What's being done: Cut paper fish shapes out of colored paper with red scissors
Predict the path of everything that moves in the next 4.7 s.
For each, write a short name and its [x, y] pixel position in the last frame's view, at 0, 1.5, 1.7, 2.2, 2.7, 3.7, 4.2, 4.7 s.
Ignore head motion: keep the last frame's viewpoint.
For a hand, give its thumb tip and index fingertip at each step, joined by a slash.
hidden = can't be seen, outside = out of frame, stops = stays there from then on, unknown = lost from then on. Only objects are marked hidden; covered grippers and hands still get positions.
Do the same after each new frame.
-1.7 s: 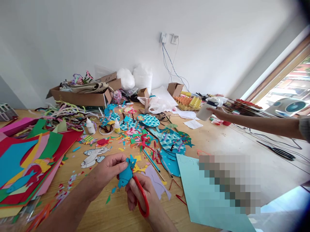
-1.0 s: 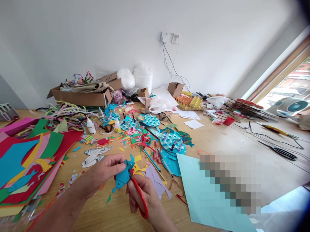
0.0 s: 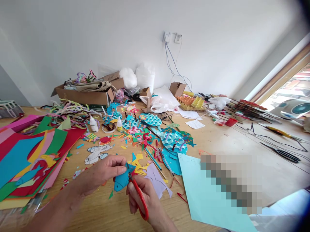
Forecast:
red-handled scissors: [138, 193] [134, 157] [147, 148] [142, 148] [140, 148] [130, 169] [133, 165] [168, 160]
blue paper fish: [123, 178] [115, 170] [128, 146] [121, 139] [121, 140] [82, 158] [25, 176] [29, 172]
left hand: [129, 168]/[120, 176] [122, 158]/[121, 160] [115, 137]/[119, 139] [125, 143]/[123, 149] [121, 140]/[121, 148] [83, 153]/[81, 159] [33, 169]/[28, 172] [87, 159]/[87, 159]
right hand: [128, 180]/[128, 194] [122, 163]/[130, 159] [135, 147]/[140, 146] [130, 147]/[135, 146] [128, 148]/[133, 146] [120, 168]/[125, 169] [125, 163]/[128, 166] [158, 156]/[160, 156]

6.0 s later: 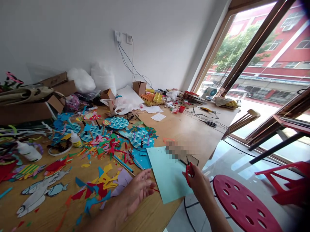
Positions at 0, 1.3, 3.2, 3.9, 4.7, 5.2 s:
red-handled scissors: [189, 170] [187, 147] [131, 171] [115, 215] [139, 171] [137, 148]
large mint-green paper sheet: [170, 174] [177, 148] [88, 183] [100, 199] [89, 153] [85, 157]
left hand: [154, 180]/[153, 170] [169, 191]/[168, 176] [74, 187]/[98, 186] [76, 207]/[88, 204] [12, 194]/[26, 170] [48, 187]/[60, 174]
right hand: [184, 171]/[187, 171] [184, 146]/[185, 148] [122, 172]/[124, 170] [117, 213]/[116, 220] [127, 166]/[128, 166] [125, 150]/[129, 146]

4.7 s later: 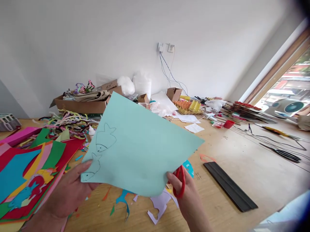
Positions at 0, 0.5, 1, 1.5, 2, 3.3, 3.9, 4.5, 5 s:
red-handled scissors: [180, 180] [179, 155] [186, 154] [183, 149] hidden [137, 186] [140, 189] stops
large mint-green paper sheet: [140, 147] [139, 149] [148, 143] [139, 139] [124, 126] [120, 140] [127, 153] [128, 155] [132, 161]
left hand: [94, 160]/[99, 146] [113, 163]/[117, 157] [119, 161]/[123, 149] [116, 152]/[120, 151] [110, 142]/[115, 134] [118, 150]/[121, 144] [124, 161]/[125, 157] [124, 163]/[127, 160] [125, 171]/[130, 165]
right hand: [168, 170]/[167, 170] [167, 154]/[169, 151] [172, 152]/[175, 148] [172, 147]/[175, 147] unknown

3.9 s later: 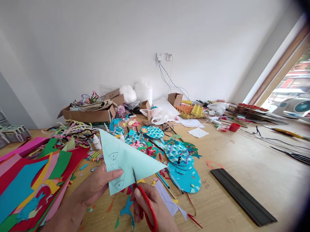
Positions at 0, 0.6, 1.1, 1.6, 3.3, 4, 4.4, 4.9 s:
red-handled scissors: [143, 198] [143, 200] [144, 200] [151, 215] [142, 206] [142, 203] [142, 202] [137, 206]
large mint-green paper sheet: [130, 161] [130, 163] [135, 169] [132, 169] hidden [137, 178] [137, 181] [131, 179]
left hand: [126, 169]/[128, 165] [127, 171]/[130, 168] [128, 179]/[133, 173] [124, 177]/[128, 168] unknown
right hand: [135, 186]/[131, 202] [136, 187]/[133, 205] [136, 187]/[132, 206] [139, 211]/[152, 230] [134, 190]/[133, 215] [133, 189]/[128, 210] [133, 187]/[126, 205] [128, 194]/[134, 211]

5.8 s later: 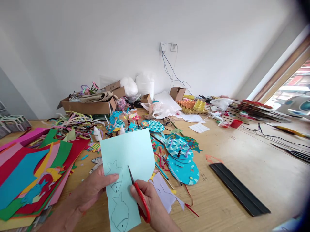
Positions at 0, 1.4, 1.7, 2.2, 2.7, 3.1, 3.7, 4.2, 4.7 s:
red-handled scissors: [139, 194] [138, 192] [138, 192] [175, 164] [170, 154] [167, 158] [180, 190] [147, 186] [146, 184]
large mint-green paper sheet: [128, 164] [134, 166] [134, 165] [130, 181] [145, 184] [143, 182] [148, 161] [155, 156] [158, 158]
left hand: [123, 174]/[126, 160] [126, 180]/[131, 169] [123, 177]/[127, 165] [107, 176]/[118, 167] unknown
right hand: [129, 184]/[134, 201] [130, 180]/[130, 196] [130, 181]/[130, 197] [157, 166]/[161, 161] [154, 152]/[155, 148] [155, 155]/[153, 148] [169, 179]/[162, 188] [141, 174]/[133, 190] [144, 168]/[132, 184]

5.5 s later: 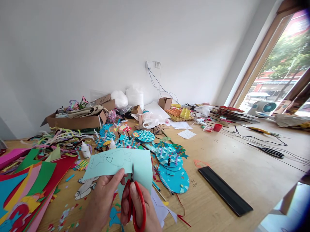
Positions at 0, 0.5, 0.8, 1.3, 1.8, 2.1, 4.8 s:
red-handled scissors: [135, 196] [138, 195] [138, 196] [140, 193] [145, 191] [153, 191] [156, 184]
large mint-green paper sheet: [141, 171] [144, 172] [146, 173] [148, 174] [127, 211] [127, 211] outside
mint-green paper strip with fish drawings: hidden hidden hidden [108, 171] [111, 174] [112, 177] [140, 184]
right hand: [132, 181]/[122, 202] [135, 178]/[125, 197] [136, 180]/[126, 197] [136, 178]/[128, 195] [140, 178]/[137, 193] [144, 188]/[145, 191] [145, 183]/[146, 179]

